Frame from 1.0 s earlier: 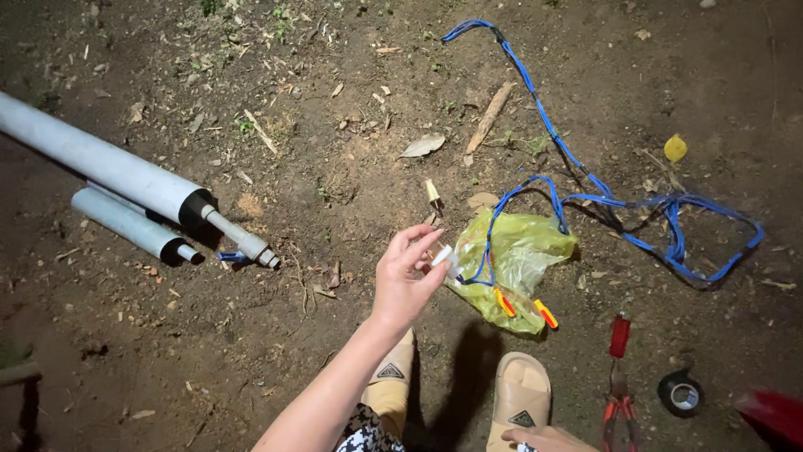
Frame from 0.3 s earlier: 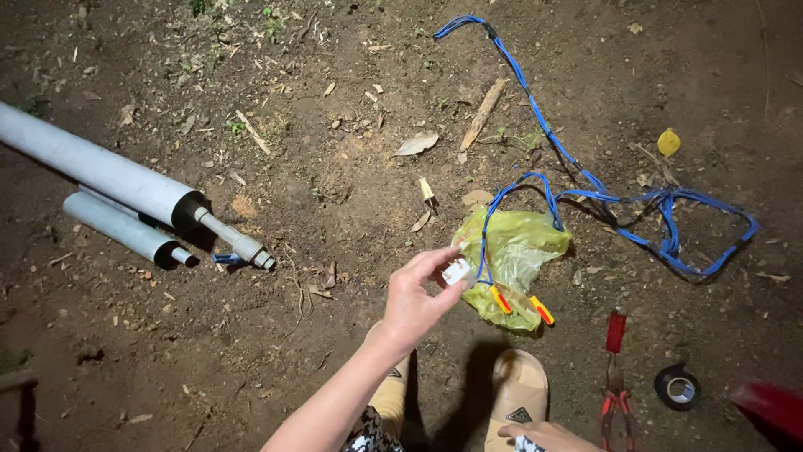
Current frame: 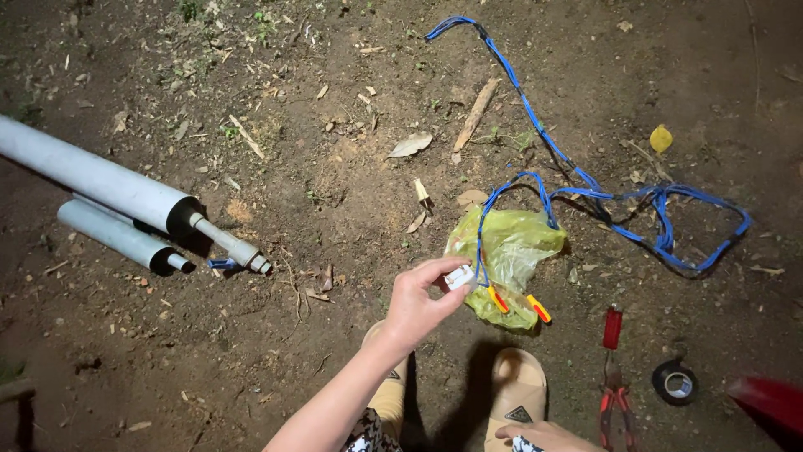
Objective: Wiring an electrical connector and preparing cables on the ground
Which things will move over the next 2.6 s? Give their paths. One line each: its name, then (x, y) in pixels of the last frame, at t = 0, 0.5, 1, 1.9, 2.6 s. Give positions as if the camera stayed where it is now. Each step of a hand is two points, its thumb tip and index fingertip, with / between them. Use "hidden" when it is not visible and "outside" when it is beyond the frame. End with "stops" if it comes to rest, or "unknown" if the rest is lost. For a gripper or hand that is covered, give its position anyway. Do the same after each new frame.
small white electrical connector: (459, 277) (472, 292) (496, 297) (455, 264) (530, 304)
long blue cable: (592, 192) (596, 192) (602, 194) (677, 198) (625, 191)
left hand: (466, 287)/(469, 265) (496, 304)/(492, 277) (507, 309)/(511, 284) (476, 277)/(477, 252) (536, 295)/(551, 284)
right hand: outside/(496, 436) outside/(495, 443) outside (593, 396)/(609, 392) (595, 413)/(610, 413)

